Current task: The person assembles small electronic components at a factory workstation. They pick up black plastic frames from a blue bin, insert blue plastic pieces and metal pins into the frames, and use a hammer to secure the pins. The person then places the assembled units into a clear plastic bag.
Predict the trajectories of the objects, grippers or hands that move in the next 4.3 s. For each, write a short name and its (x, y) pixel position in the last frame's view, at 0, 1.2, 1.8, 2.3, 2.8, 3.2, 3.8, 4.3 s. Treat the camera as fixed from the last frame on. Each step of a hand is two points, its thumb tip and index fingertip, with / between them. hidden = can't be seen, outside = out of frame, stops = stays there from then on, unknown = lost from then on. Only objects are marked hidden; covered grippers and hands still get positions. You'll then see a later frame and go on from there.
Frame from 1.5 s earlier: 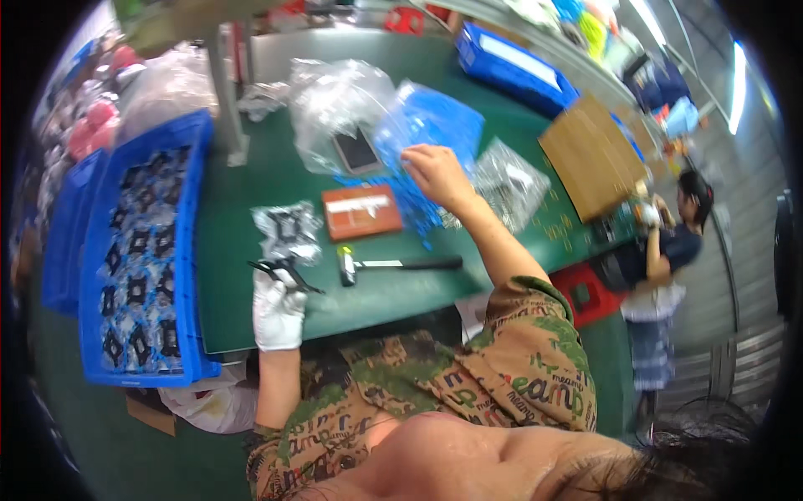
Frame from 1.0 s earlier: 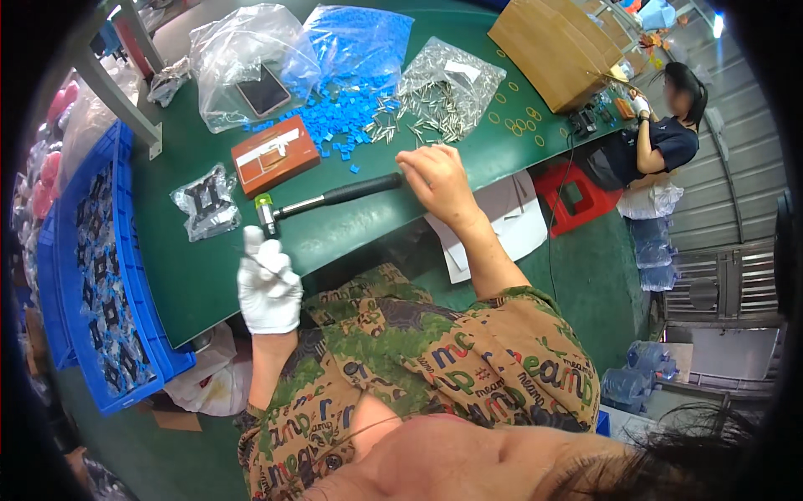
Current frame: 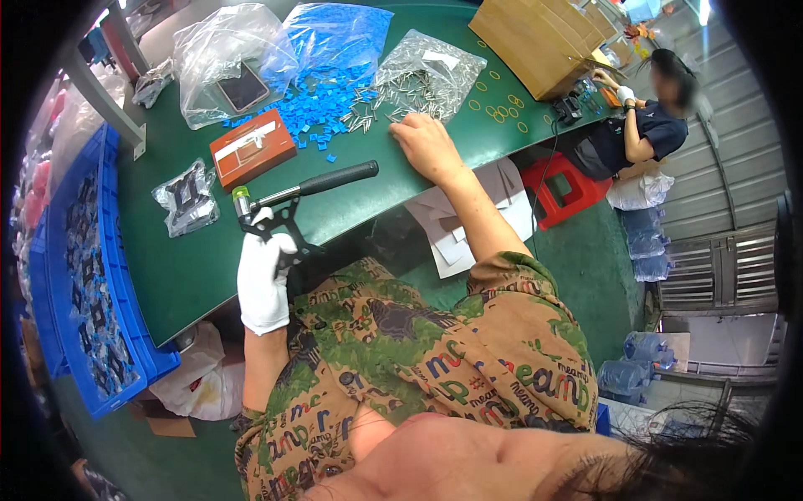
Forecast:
black X-shaped plastic frame: (284, 238) (324, 263) (317, 270) (312, 302) (309, 309) (313, 320) (317, 318) (321, 322)
metal pin: (393, 119) (321, 255) (305, 260) (306, 297) (300, 300) (302, 309) stops
left hand: (273, 243)/(268, 212) (319, 265)/(325, 253) (313, 278)/(312, 267) (313, 309)/(322, 306) (304, 309)/(314, 311) (305, 318)/(318, 318) (311, 322)/(319, 319) (310, 313)/(322, 317)
right hand: (401, 138)/(394, 131) (347, 256)/(336, 248) (317, 263)/(304, 256) (315, 289)/(300, 286) (305, 293)/(299, 288) (307, 303)/(302, 297) (309, 304)/(304, 298) (336, 158)/(345, 154)

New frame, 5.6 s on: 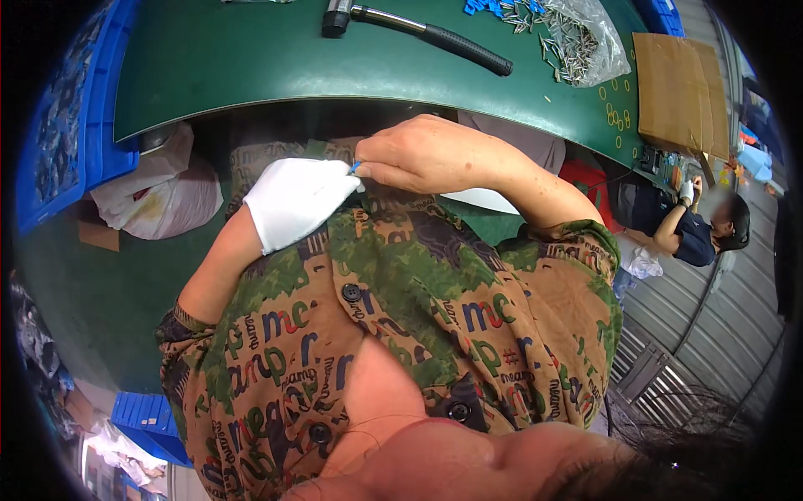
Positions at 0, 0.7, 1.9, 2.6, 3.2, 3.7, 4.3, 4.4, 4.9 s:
black X-shaped plastic frame: (353, 197) (310, 226) (354, 134) (362, 134) (359, 129) (353, 143) (347, 155) (345, 156) (335, 182)
small blue plastic piece: (355, 167) (327, 204) hidden hidden hidden hidden hidden hidden hidden
metal pin: hidden hidden (510, 37) (508, 33) (365, 115) (347, 115) (340, 129) (336, 131) (328, 152)
left hand: (351, 189)/(344, 191) (332, 192)/(332, 204) (338, 112)/(360, 109) (344, 116)/(366, 111) (353, 123)/(359, 115) (341, 140)/(351, 135) (336, 144)/(346, 144) (332, 144)/(339, 139) (326, 161)/(334, 175)
right hand: (366, 175)/(380, 169) (345, 208)/(364, 213) (515, 45)/(520, 39) (512, 43)/(517, 38) (380, 127)/(385, 116) (359, 124)/(352, 108) (348, 130)/(338, 118) (346, 129)/(335, 117) (338, 151)/(328, 138)

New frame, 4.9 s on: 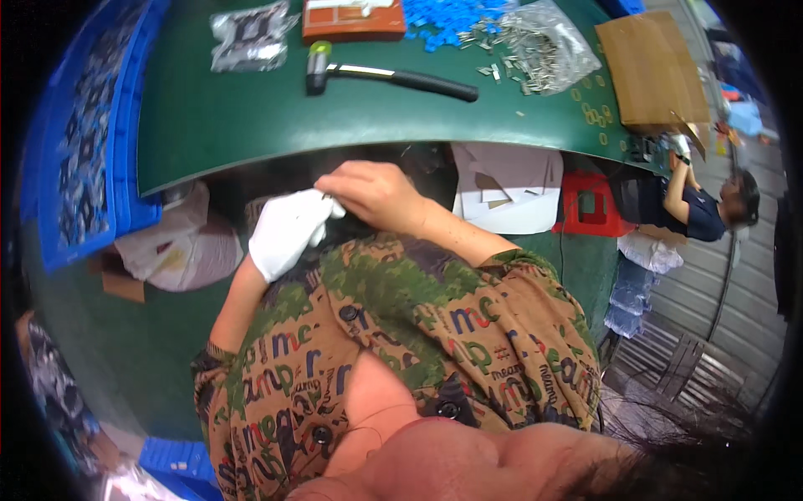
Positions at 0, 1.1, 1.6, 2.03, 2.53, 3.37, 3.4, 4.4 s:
black X-shaped plastic frame: (336, 222) (340, 214) (340, 219) (341, 223) (344, 232) (292, 184) (294, 182) (348, 174)
small blue plastic piece: hidden hidden hidden hidden hidden (323, 206) (326, 204) (378, 206)
small blue plastic piece: hidden (337, 180) (337, 178) (337, 191) (311, 201) (268, 217) (270, 217) (318, 207)
left hand: (326, 204)/(336, 216) (333, 198)/(339, 210) (333, 200)/(339, 213) (337, 203)/(343, 217) (341, 215)/(345, 231) (273, 171)/(291, 150) (275, 167)/(294, 148) (331, 158)/(346, 136)
right hand: (335, 194)/(324, 183) (350, 169)/(343, 163) (344, 184)/(348, 181) (346, 197)/(349, 193) (347, 213)/(354, 209) (490, 79)/(490, 73) (488, 80)/(488, 75) (479, 138)/(491, 123)

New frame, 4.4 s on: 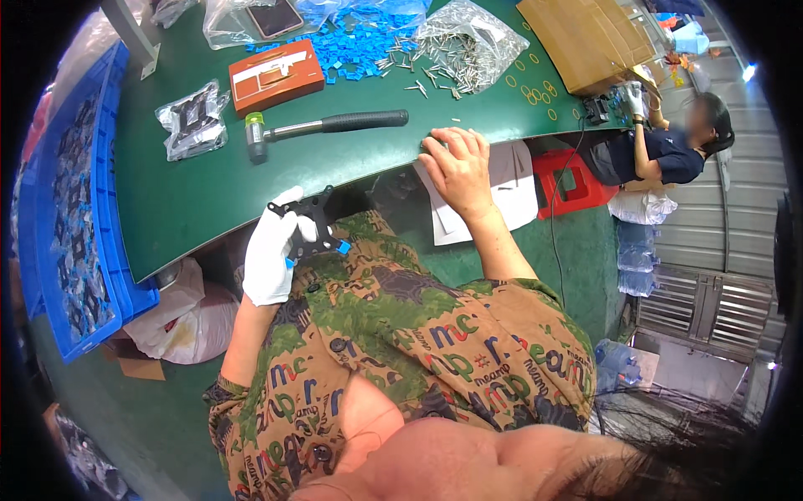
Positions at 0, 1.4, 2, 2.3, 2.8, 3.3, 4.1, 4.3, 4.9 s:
black X-shaped plastic frame: (309, 225) (314, 240) (307, 253) (311, 263) (317, 269) (317, 268) (322, 269) stops
small blue plastic piece: (290, 262) (322, 262) (300, 289) hidden hidden hidden hidden hidden hidden
metal pin: hidden (299, 227) (289, 230) (294, 245) (297, 248) (307, 246) (312, 247) (310, 244) (316, 247)
left hand: (289, 215)/(300, 191) (308, 232)/(311, 226) (294, 248)/(309, 246) (297, 254)/(313, 257) (302, 259)/(315, 262) (308, 257)/(319, 260) (315, 257)/(323, 264) stops
right hand: (424, 156)/(430, 139) (310, 233)/(301, 227) (303, 228)/(288, 220) (303, 236)/(291, 235) (304, 243)/(293, 238) (385, 96)/(381, 87) (379, 80)/(378, 74) (378, 86)/(380, 79) (333, 160)/(331, 149)

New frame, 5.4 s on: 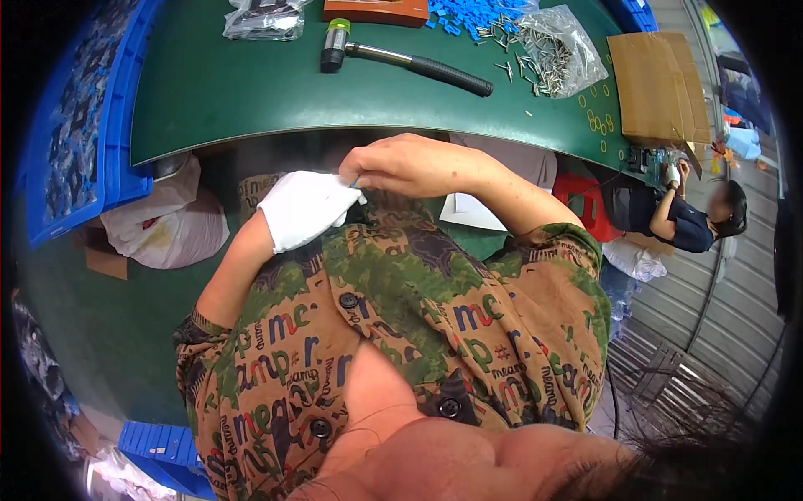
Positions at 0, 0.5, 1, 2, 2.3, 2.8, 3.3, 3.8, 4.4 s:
black X-shaped plastic frame: (355, 210) (357, 213) (356, 221) (354, 220) (350, 216) (290, 163) (341, 155) (345, 159) (346, 159)
small blue plastic piece: hidden hidden hidden hidden hidden (333, 144) (378, 138) (383, 151) (385, 150)
small blue plastic piece: hidden hidden hidden hidden hidden (309, 194) (357, 197) stops
metal pin: hidden hidden hidden hidden hidden (326, 135) (355, 139) (381, 143) (382, 144)
left hand: (353, 194)/(341, 210) (357, 199)/(342, 210) (359, 205)/(349, 216) (357, 205)/(355, 217) (349, 190)/(354, 211) (281, 182)/(298, 134) (310, 131)/(333, 125) (329, 138)/(345, 133) (329, 140)/(347, 134)
right hand: (362, 185)/(348, 179) (362, 188)/(354, 182) (362, 200)/(358, 193) (359, 199)/(346, 188) (353, 203)/(334, 190) (481, 56)/(477, 48) (463, 44)/(464, 37) (491, 45)/(491, 37) (475, 46)/(475, 40)

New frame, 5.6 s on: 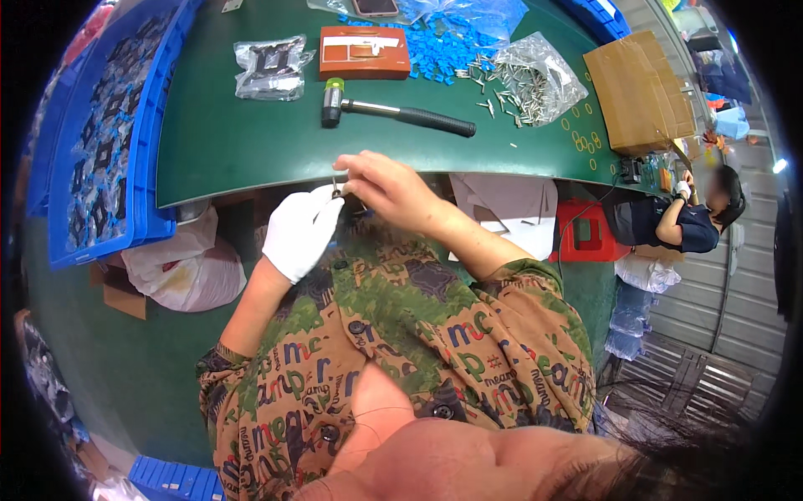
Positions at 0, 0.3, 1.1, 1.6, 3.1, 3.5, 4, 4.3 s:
black X-shaped plastic frame: (349, 204) (353, 237) (354, 247) (355, 246) (363, 252) (365, 258) (365, 251) (294, 154)
small blue plastic piece: (371, 248) (373, 250) (377, 257) (376, 256) (379, 262) (381, 266) (385, 263) (308, 181)
small blue plastic piece: hidden hidden hidden (416, 75) (358, 215) (361, 226) (357, 230) (264, 140)
metal pin: (335, 184) (340, 216) (344, 219) (348, 217) (356, 225) (328, 197) (286, 156) (259, 129)
left hand: (336, 202)/(340, 192) (337, 225)/(349, 230) (344, 229)/(350, 243) (349, 229)/(352, 241) (358, 232)/(354, 245) (362, 243)/(354, 250) (355, 248)/(360, 243) (276, 159)/(291, 136)
right hand: (350, 187)/(338, 169) (355, 211)/(336, 203) (352, 218)/(348, 205) (422, 81)/(423, 73) (366, 220)/(368, 216) (370, 231)/(373, 227) (363, 233)/(388, 242) (394, 128)/(405, 107)

